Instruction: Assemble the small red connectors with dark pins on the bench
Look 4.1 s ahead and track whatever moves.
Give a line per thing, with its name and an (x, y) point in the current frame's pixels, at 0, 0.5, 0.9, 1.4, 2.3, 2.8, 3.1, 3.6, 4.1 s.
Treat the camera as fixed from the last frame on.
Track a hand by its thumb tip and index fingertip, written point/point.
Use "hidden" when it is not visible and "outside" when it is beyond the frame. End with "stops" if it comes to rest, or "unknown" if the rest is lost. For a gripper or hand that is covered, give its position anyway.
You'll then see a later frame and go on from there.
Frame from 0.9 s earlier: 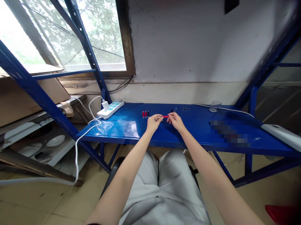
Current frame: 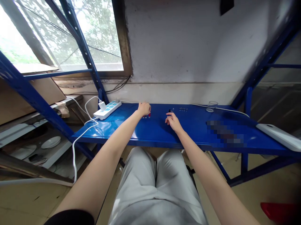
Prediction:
small black connector with clear cap: (169, 111) (169, 111) (169, 111) (169, 111) (169, 112) (168, 112) (164, 115) (164, 117) (160, 118)
left hand: (149, 112)/(150, 112) (148, 112)/(148, 112) (147, 112)/(149, 112) (150, 111)/(151, 109) (159, 117)/(160, 118) (158, 118)/(160, 118) (160, 121)/(163, 112) (161, 120)/(164, 115) (158, 119)/(158, 117)

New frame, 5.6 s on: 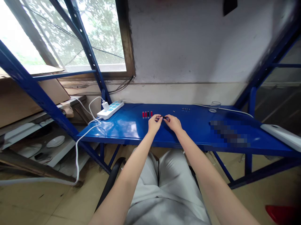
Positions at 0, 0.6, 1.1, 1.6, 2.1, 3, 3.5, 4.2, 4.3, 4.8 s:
small black connector with clear cap: (164, 117) (164, 118) (162, 114) (156, 115) stops
left hand: (162, 118)/(161, 116) (162, 119)/(162, 118) (153, 115)/(153, 114) (148, 117)/(147, 115) (148, 116)/(148, 115) (159, 119)/(160, 121) (158, 118)/(159, 120) (147, 115)/(150, 117) stops
right hand: (165, 119)/(165, 118) (165, 120)/(165, 116) (163, 116)/(163, 115) (156, 117)/(156, 117) (157, 118)/(159, 115) (167, 119)/(166, 120) (168, 119)/(166, 120) (156, 118)/(157, 117) stops

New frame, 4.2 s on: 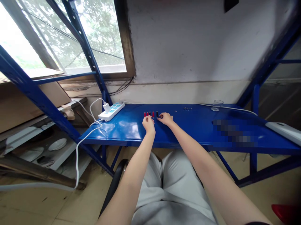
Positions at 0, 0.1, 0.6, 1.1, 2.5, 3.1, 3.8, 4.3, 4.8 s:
small black connector with clear cap: (157, 114) (157, 114) (157, 115) (165, 118) (168, 119) (167, 119) (167, 119) (165, 117) (164, 117)
left hand: (149, 116)/(152, 117) (149, 116)/(152, 117) (149, 115)/(152, 118) (164, 118)/(164, 117) (167, 118)/(167, 118) (164, 116)/(165, 122) (163, 116)/(164, 122) (164, 116)/(163, 120) (164, 116)/(164, 119)
right hand: (158, 119)/(159, 117) (157, 119)/(159, 117) (157, 117)/(158, 118) (166, 119)/(166, 119) (173, 114)/(170, 121) (171, 115)/(169, 122) (171, 114)/(170, 122) (175, 113)/(173, 118) (167, 117)/(168, 120)

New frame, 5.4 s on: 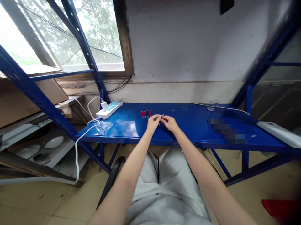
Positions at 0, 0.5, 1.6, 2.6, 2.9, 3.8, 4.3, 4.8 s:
small red connector with clear cap: (150, 113) (150, 113) (150, 113) (150, 113) (150, 113) (150, 114) (151, 113) (156, 110)
small black connector with clear cap: (162, 117) (162, 117) (172, 111) stops
left hand: (161, 116)/(162, 116) (161, 117)/(162, 116) (155, 118)/(157, 117) (151, 118)/(152, 115) (147, 116)/(148, 115) (145, 117)/(145, 116) (145, 117)/(145, 116) (147, 117)/(147, 115)
right hand: (161, 119)/(161, 122) (161, 120)/(160, 122) (171, 113)/(172, 114) (173, 115)/(173, 114) (174, 115)/(174, 112) (151, 118)/(151, 113) (150, 117)/(150, 114) (156, 113)/(155, 112)

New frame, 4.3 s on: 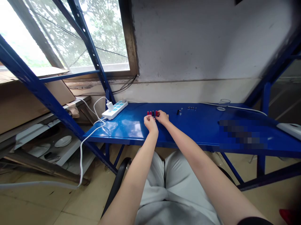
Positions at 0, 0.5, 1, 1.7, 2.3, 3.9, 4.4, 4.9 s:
small red connector with clear cap: (157, 114) (163, 110) (169, 114) (169, 114) (170, 116) (165, 118) stops
left hand: (151, 118)/(151, 116) (154, 117)/(154, 115) (167, 116)/(165, 114) (166, 117)/(166, 115) (169, 118)/(169, 116) (163, 114)/(165, 115) unknown
right hand: (157, 117)/(157, 114) (162, 114)/(161, 112) (173, 115)/(169, 111) (176, 112)/(173, 109) (175, 112)/(173, 119) (165, 119)/(165, 120) (164, 120)/(165, 121) (165, 120)/(167, 121)

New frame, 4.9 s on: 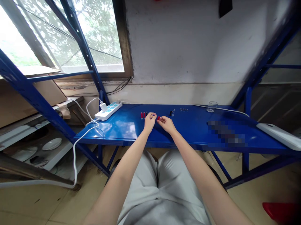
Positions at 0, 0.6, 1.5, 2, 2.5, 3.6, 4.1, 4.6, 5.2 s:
small red connector with clear cap: (159, 118) (173, 114) (171, 115) stops
small black connector with clear cap: (147, 114) (147, 114) (147, 114) (147, 114) (147, 114) (147, 115) (147, 115) (149, 111) (155, 115)
left hand: (156, 116)/(156, 116) (152, 117)/(152, 119) (151, 118)/(152, 119) (150, 117)/(151, 118) (141, 116)/(143, 117) unknown
right hand: (158, 121)/(160, 122) (171, 116)/(173, 117) (170, 117)/(172, 117) (172, 117)/(173, 118) (172, 119)/(175, 118) (146, 119)/(147, 114) (146, 118)/(146, 115) (150, 114)/(149, 112) (159, 117)/(155, 114)

